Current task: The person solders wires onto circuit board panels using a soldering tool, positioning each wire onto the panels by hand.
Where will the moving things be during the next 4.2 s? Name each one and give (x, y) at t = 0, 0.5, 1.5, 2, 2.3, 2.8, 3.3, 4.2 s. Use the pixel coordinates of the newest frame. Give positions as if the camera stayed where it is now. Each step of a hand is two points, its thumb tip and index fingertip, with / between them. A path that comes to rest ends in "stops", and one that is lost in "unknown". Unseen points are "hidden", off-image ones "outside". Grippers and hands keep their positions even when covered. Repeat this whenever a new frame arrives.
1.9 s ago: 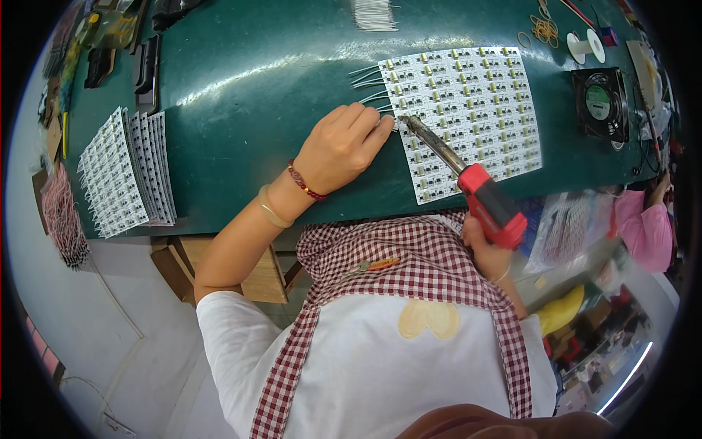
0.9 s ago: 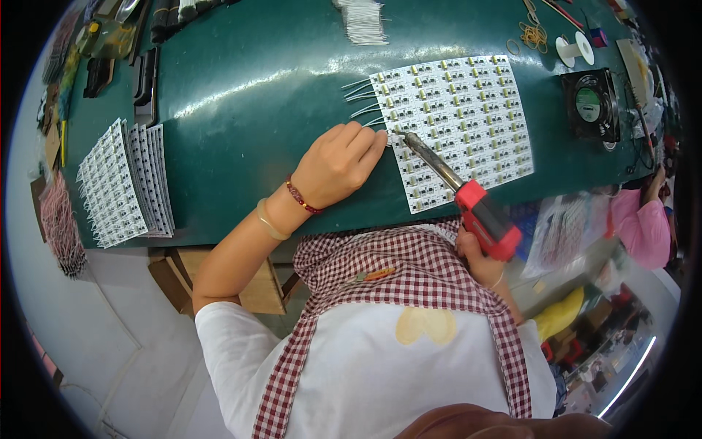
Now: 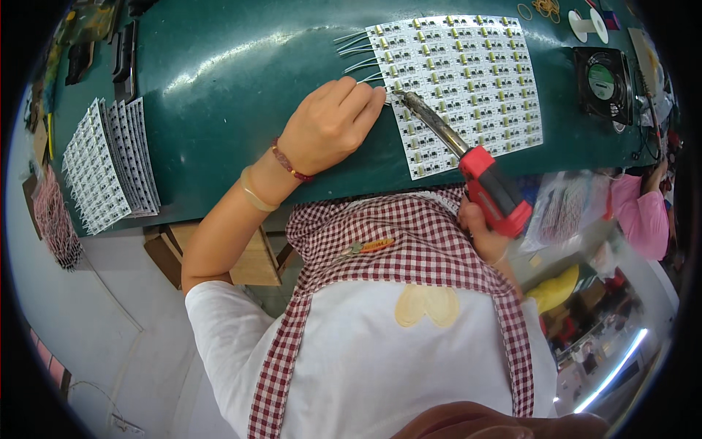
right hand: (460, 207)/(461, 196) (464, 210)/(461, 192) (463, 210)/(461, 197) (454, 207)/(459, 192) (469, 204)/(465, 207) (458, 214)/(461, 203) (460, 214)/(463, 207) (460, 218)/(462, 211)

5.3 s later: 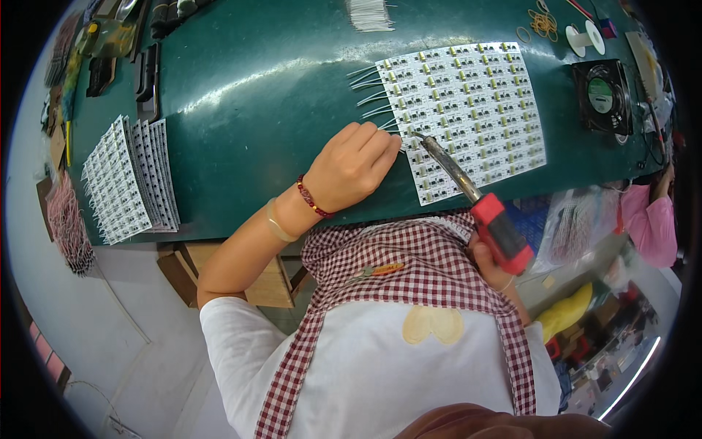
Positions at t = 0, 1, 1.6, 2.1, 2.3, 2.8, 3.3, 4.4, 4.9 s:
small bunch of white wires: (401, 149) (404, 152) (404, 154) (405, 156) (406, 155) (405, 156) (405, 158) stops
left hand: (385, 154)/(398, 139) (387, 158)/(400, 143) (387, 159)/(399, 149) (386, 161)/(401, 151) (388, 161)/(402, 150) (387, 164)/(398, 152) (386, 166)/(400, 151) (390, 167)/(402, 160) (389, 167)/(400, 160)

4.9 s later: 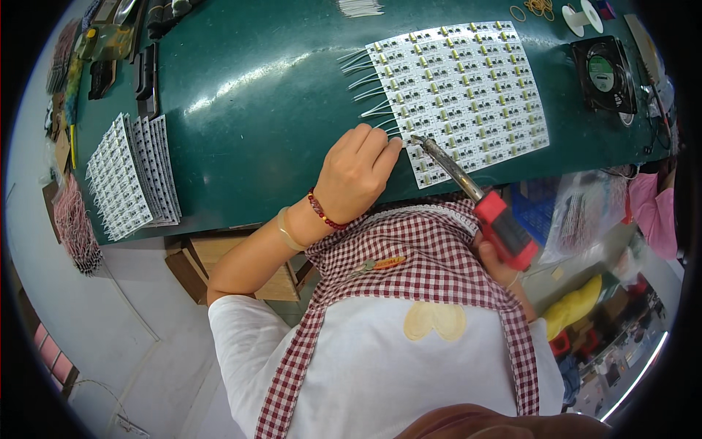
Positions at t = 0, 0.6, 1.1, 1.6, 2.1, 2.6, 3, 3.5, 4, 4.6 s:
red soldering gun: (500, 223) (501, 226) (503, 228) (500, 227) (503, 228) (518, 227) (509, 230) (498, 229) (508, 234) (499, 235)
small bunch of white wires: (404, 145) (405, 150) (404, 150) (404, 151) (405, 150) (402, 151) (407, 161) stops
left hand: (386, 151)/(397, 143) (388, 156)/(400, 149) (387, 158)/(400, 148) (390, 157)/(399, 150) (391, 156)/(400, 149) (387, 155)/(393, 150) (388, 166)/(403, 157) (388, 165)/(404, 154) (389, 167)/(404, 156) (390, 172)/(407, 158)
right hand: (474, 245)/(476, 233) (477, 247)/(478, 236) (479, 248)/(480, 237) (474, 248)/(478, 235) (475, 249)/(480, 233) (489, 251)/(489, 232) (490, 250)/(488, 241) (475, 252)/(478, 239) (483, 256)/(483, 246) (477, 256)/(480, 246)

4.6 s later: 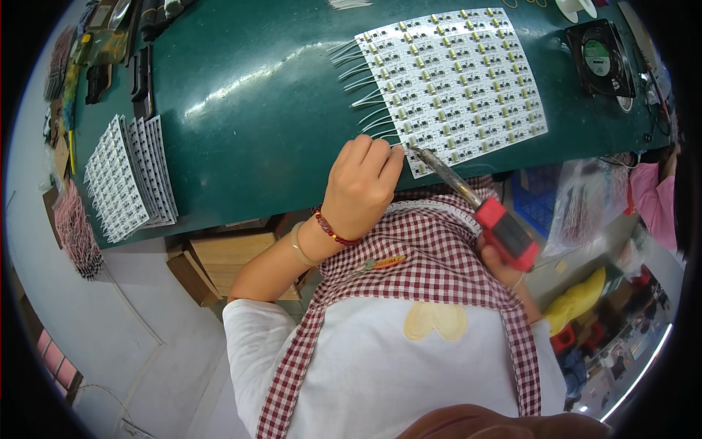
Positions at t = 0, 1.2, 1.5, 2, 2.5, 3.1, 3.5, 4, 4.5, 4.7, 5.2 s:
red soldering gun: (500, 226) (507, 232) (506, 237) (509, 238) (505, 240) (507, 242) (500, 243) (521, 237) (572, 186) (584, 168) (585, 153)
small bunch of white wires: (405, 151) (404, 159) (407, 165) (407, 166) (409, 171) (409, 173) (411, 174) hidden hidden hidden hidden
left hand: (385, 163)/(401, 149) (386, 168)/(401, 155) (385, 176)/(403, 163) (388, 176)/(403, 163) (387, 184)/(405, 169) (388, 181)/(403, 170) (390, 185)/(407, 174) (389, 187)/(404, 174) (347, 102)/(342, 100) (342, 26)/(334, 27) (354, 16)/(347, 11)
right hand: (478, 248)/(481, 238) (483, 256)/(485, 245) (483, 258)/(485, 248) (483, 259)/(486, 248) (484, 260)/(486, 251) (484, 262)/(487, 252) (482, 263)/(486, 253) (495, 261)/(494, 245) (566, 207)/(544, 182) (581, 188)/(557, 165) (583, 171)/(558, 149)

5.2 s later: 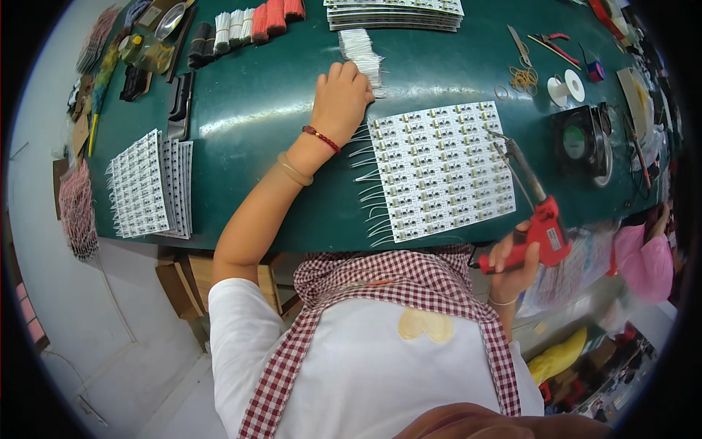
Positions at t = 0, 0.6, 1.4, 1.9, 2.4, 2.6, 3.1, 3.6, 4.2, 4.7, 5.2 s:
red soldering gun: (545, 228) (563, 194) (544, 190) (530, 187) (521, 186) (525, 188) (535, 193) (548, 201) (548, 210) (556, 217) (505, 196)
white circuit board panel: (442, 170) (442, 170) (431, 167) (419, 175) (405, 178) stops
small bunch of white wires: hidden hidden hidden hidden (378, 90) (378, 90) (380, 93) (378, 94) (373, 98) (375, 77) (451, 212)
left hand: (370, 95)/(366, 90) (372, 98)/(372, 90) (369, 106)/(373, 99) (372, 109)/(372, 103) (373, 89)/(371, 81) (374, 92)/(372, 84) (371, 92)/(380, 86) (362, 93)/(374, 88) (364, 95)/(370, 94) (369, 76)/(372, 75) (437, 209)/(449, 206)
right hand: (540, 244)/(522, 224) (565, 203)/(548, 186) unknown

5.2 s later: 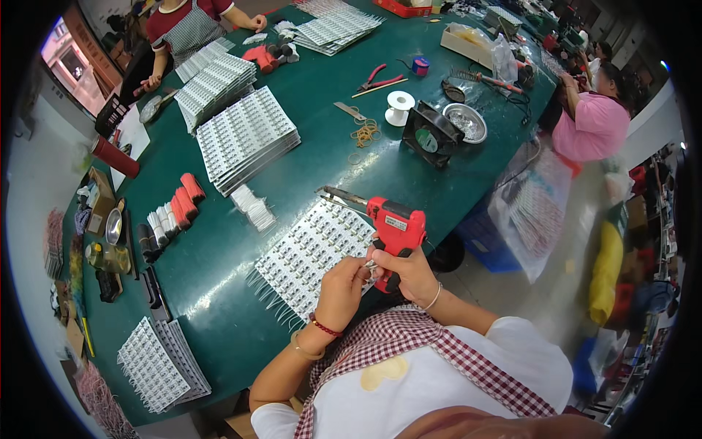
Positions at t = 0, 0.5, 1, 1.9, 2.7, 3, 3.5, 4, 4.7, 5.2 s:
red soldering gun: (395, 225) (397, 230) (398, 233) (394, 252) (401, 244) (400, 249) stops
small bunch of white wires: (370, 266) (376, 270) (375, 269) (380, 281) stops
left hand: (362, 271)/(368, 262) (369, 277)/(376, 268) (364, 277)/(372, 268) (375, 292)/(379, 284) (374, 284)/(375, 279) stops
right hand: (376, 254)/(376, 236) (377, 264)/(379, 241) (380, 264)/(381, 252) (376, 281)/(383, 266) (381, 280)/(383, 262) (380, 282)/(383, 266) stops

